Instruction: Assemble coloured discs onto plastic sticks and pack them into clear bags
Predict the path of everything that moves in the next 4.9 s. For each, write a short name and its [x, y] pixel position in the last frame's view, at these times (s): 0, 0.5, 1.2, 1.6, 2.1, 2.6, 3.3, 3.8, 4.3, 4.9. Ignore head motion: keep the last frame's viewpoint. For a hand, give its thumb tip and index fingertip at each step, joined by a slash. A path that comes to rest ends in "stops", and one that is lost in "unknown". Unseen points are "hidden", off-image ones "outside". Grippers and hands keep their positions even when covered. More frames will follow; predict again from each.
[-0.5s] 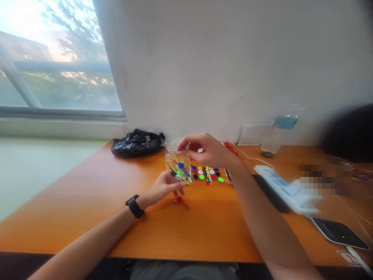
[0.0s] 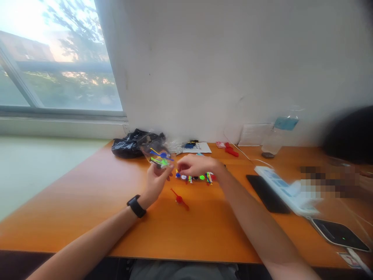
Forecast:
clear bag filled with coloured disc sticks: [157, 153] [155, 152] [181, 171] [181, 172] [182, 173] [183, 173] [184, 175] [184, 176] [184, 175] [180, 173]
red stick with red disc: [180, 199] [180, 200] [190, 143] [191, 147] [192, 157] [193, 160] [195, 163] [195, 163] [197, 165] [185, 170]
left hand: [174, 166]/[169, 166] [166, 160]/[163, 162] [188, 181]/[186, 180] [191, 185]/[190, 181] [192, 185]/[191, 182] [193, 187]/[191, 185] [192, 190]/[189, 187] [193, 190]/[193, 186] [193, 190]/[193, 187] [188, 182]/[188, 180]
right hand: [182, 173]/[182, 173] [176, 197]/[174, 197] [196, 131]/[196, 131] [196, 141]/[191, 142] [198, 149]/[192, 153] [197, 149]/[190, 151] [201, 151]/[194, 151] [199, 152]/[193, 153] [205, 158]/[195, 161] [190, 161]/[190, 159]

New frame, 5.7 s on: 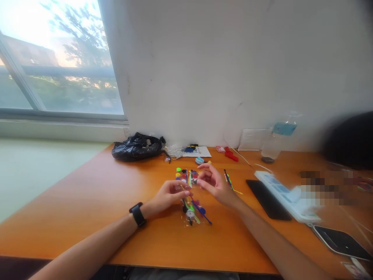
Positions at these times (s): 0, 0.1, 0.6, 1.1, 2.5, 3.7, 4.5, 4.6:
clear bag filled with coloured disc sticks: [192, 204] [192, 205] [194, 208] [193, 213] [189, 204] [190, 207] [191, 213] [191, 214]
left hand: [190, 193]/[192, 191] [190, 193]/[192, 190] [188, 187]/[187, 187] [187, 187]/[187, 184] [184, 179]/[185, 184] [184, 185]/[181, 179] [187, 188]/[187, 185] [187, 186]/[187, 187]
right hand: [198, 182]/[198, 173] [196, 186]/[195, 177] [194, 184]/[195, 185] [192, 186]/[195, 188] [196, 180]/[194, 180] [195, 185]/[195, 178] [192, 185]/[193, 187] [192, 185]/[193, 187]

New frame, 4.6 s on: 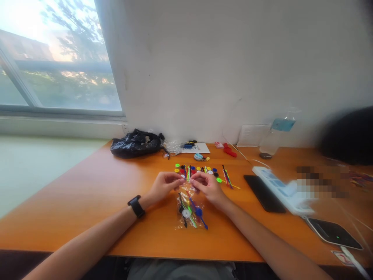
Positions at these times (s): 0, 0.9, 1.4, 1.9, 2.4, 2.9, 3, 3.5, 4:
clear bag filled with coloured disc sticks: [189, 208] [184, 203] [186, 199] [188, 207] [188, 210] [190, 199] [190, 199] [190, 201] [191, 207]
right hand: [190, 180]/[192, 182] [194, 179]/[191, 180] [198, 178]/[193, 177] [189, 182]/[188, 186] [188, 186]/[187, 189] [195, 181]/[189, 179] [195, 180]/[189, 180] [195, 182]/[193, 182] [198, 175]/[196, 185]

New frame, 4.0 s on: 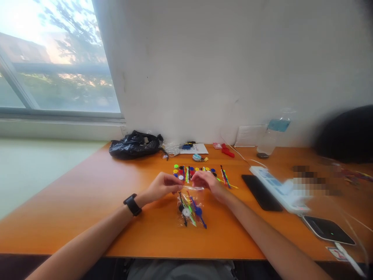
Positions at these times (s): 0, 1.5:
clear bag filled with coloured disc sticks: [190, 207] [187, 214]
left hand: [184, 188]/[185, 187] [187, 193]/[184, 197]
right hand: [196, 175]/[194, 185] [189, 192]/[191, 199]

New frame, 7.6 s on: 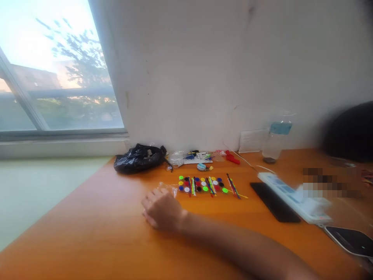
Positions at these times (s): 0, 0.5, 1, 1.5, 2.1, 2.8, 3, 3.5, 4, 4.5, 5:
empty clear plastic bag: [163, 192] [150, 197] [148, 195] stops
blue plastic disc: [181, 188] [181, 188] [181, 188] [181, 188] [180, 188] [180, 188] [179, 188] [180, 187] [182, 182] [192, 202] [193, 201]
blue plastic stick: hidden hidden hidden hidden hidden hidden hidden hidden [192, 172] [191, 201] [195, 202]
right hand: [143, 218]/[148, 207] [149, 219]/[153, 205] [185, 170]/[185, 174] [195, 189]/[194, 192] [190, 181]/[191, 185] [188, 185]/[192, 187] [189, 186]/[191, 185] [187, 186]/[189, 183] [196, 176]/[196, 180] [200, 199]/[203, 203] [199, 203]/[201, 207]

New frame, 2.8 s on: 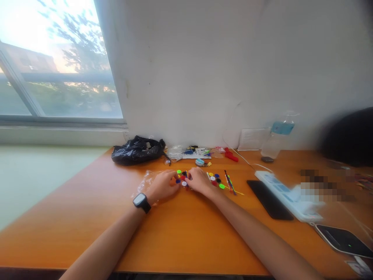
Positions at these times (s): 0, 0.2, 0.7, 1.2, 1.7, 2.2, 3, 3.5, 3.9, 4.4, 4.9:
blue plastic disc: [178, 181] [177, 181] [178, 180] [180, 175] [190, 195] [191, 195] [192, 192] [187, 184] [187, 183] [184, 180] [184, 181]
blue plastic stick: hidden hidden hidden [191, 166] [189, 194] [192, 195] [191, 194] [187, 185] [186, 184] [183, 181] [183, 182]
left hand: [178, 182]/[176, 183] [180, 183]/[178, 183] [179, 181]/[178, 180] [186, 178]/[181, 175] [196, 203]/[194, 197] [197, 198]/[197, 196] [192, 192]/[193, 188] [189, 185]/[188, 181] [188, 184]/[188, 182] [184, 180]/[185, 181] [184, 181]/[185, 183]
right hand: [186, 178]/[190, 181] [186, 179]/[189, 179] [185, 180]/[187, 177] [195, 170]/[195, 174] [197, 193]/[200, 197] [196, 197]/[198, 200] [199, 188]/[198, 187] [212, 211]/[221, 226] [205, 224]/[203, 227] [203, 222]/[199, 227] [202, 222]/[197, 226]

